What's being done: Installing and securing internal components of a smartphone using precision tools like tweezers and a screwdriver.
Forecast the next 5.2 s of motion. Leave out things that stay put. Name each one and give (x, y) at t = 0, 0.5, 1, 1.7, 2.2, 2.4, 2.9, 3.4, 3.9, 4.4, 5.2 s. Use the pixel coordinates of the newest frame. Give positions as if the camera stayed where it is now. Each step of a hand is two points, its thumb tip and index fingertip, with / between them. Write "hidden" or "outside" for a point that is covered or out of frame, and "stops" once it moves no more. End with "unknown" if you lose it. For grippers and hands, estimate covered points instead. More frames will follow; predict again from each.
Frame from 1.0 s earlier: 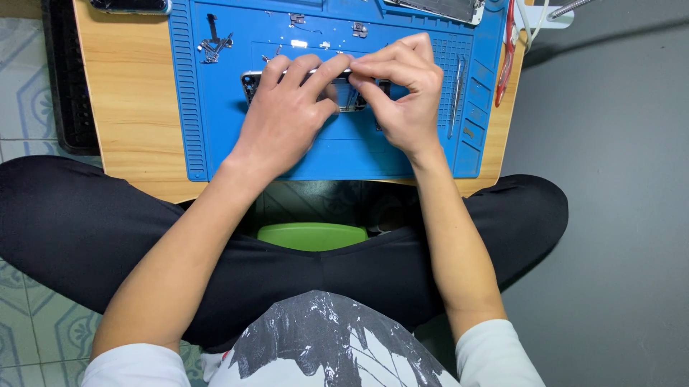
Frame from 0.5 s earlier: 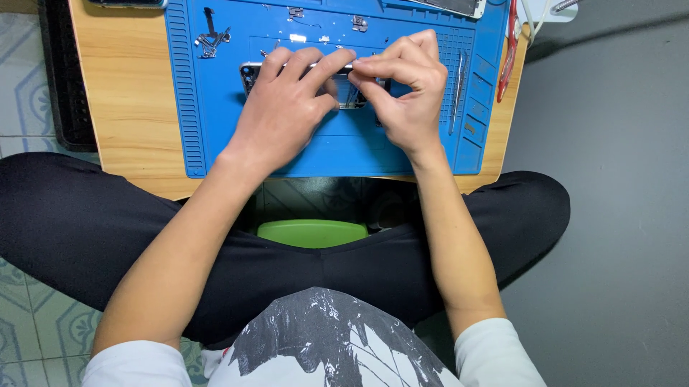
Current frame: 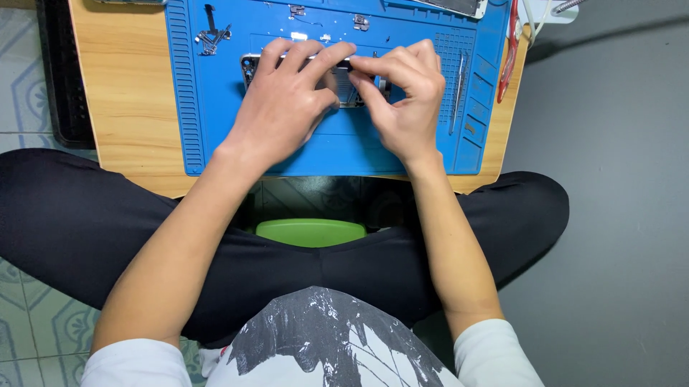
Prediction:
open silver smartphone housing: (311, 82) (309, 84) (311, 84) (311, 88) (310, 94) (310, 95) (309, 90) (312, 82) (312, 80) (310, 80) (316, 102)
left hand: (327, 93)/(325, 105) (328, 86)/(325, 101) (331, 87)/(324, 100) (334, 92)/(328, 100) (329, 89)/(323, 110) (327, 91)/(323, 113) (334, 89)/(324, 103) (341, 92)/(323, 107) (326, 96)/(326, 96) (314, 104)/(328, 84) (327, 132)/(339, 95)
right hand: (352, 70)/(353, 63) (358, 72)/(359, 63) (368, 74)/(370, 59) (368, 101)/(377, 91) (369, 96)/(379, 90) (366, 97)/(375, 89) (385, 89)/(385, 82) (369, 126)/(350, 105) (369, 122)/(355, 106) (362, 120)/(347, 107) (422, 83)/(430, 70)

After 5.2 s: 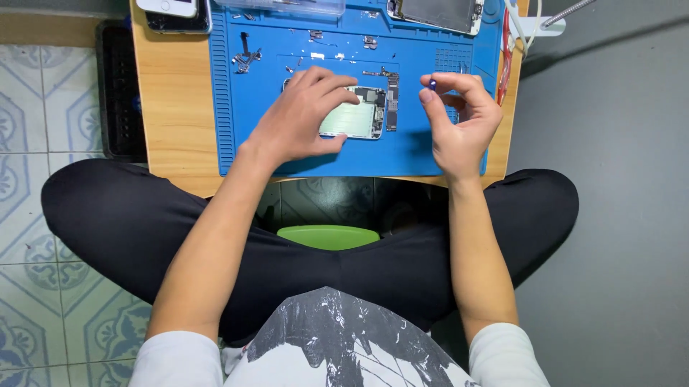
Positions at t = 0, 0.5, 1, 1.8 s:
small blue precision screwdriver: (433, 86) (371, 30) outside outside
left hand: (344, 136)/(354, 103) (321, 125)/(323, 97) (64, 143)/(88, 164) (39, 131)/(51, 202)
right hand: (425, 88)/(431, 76) (383, 17)/(393, 19) outside outside

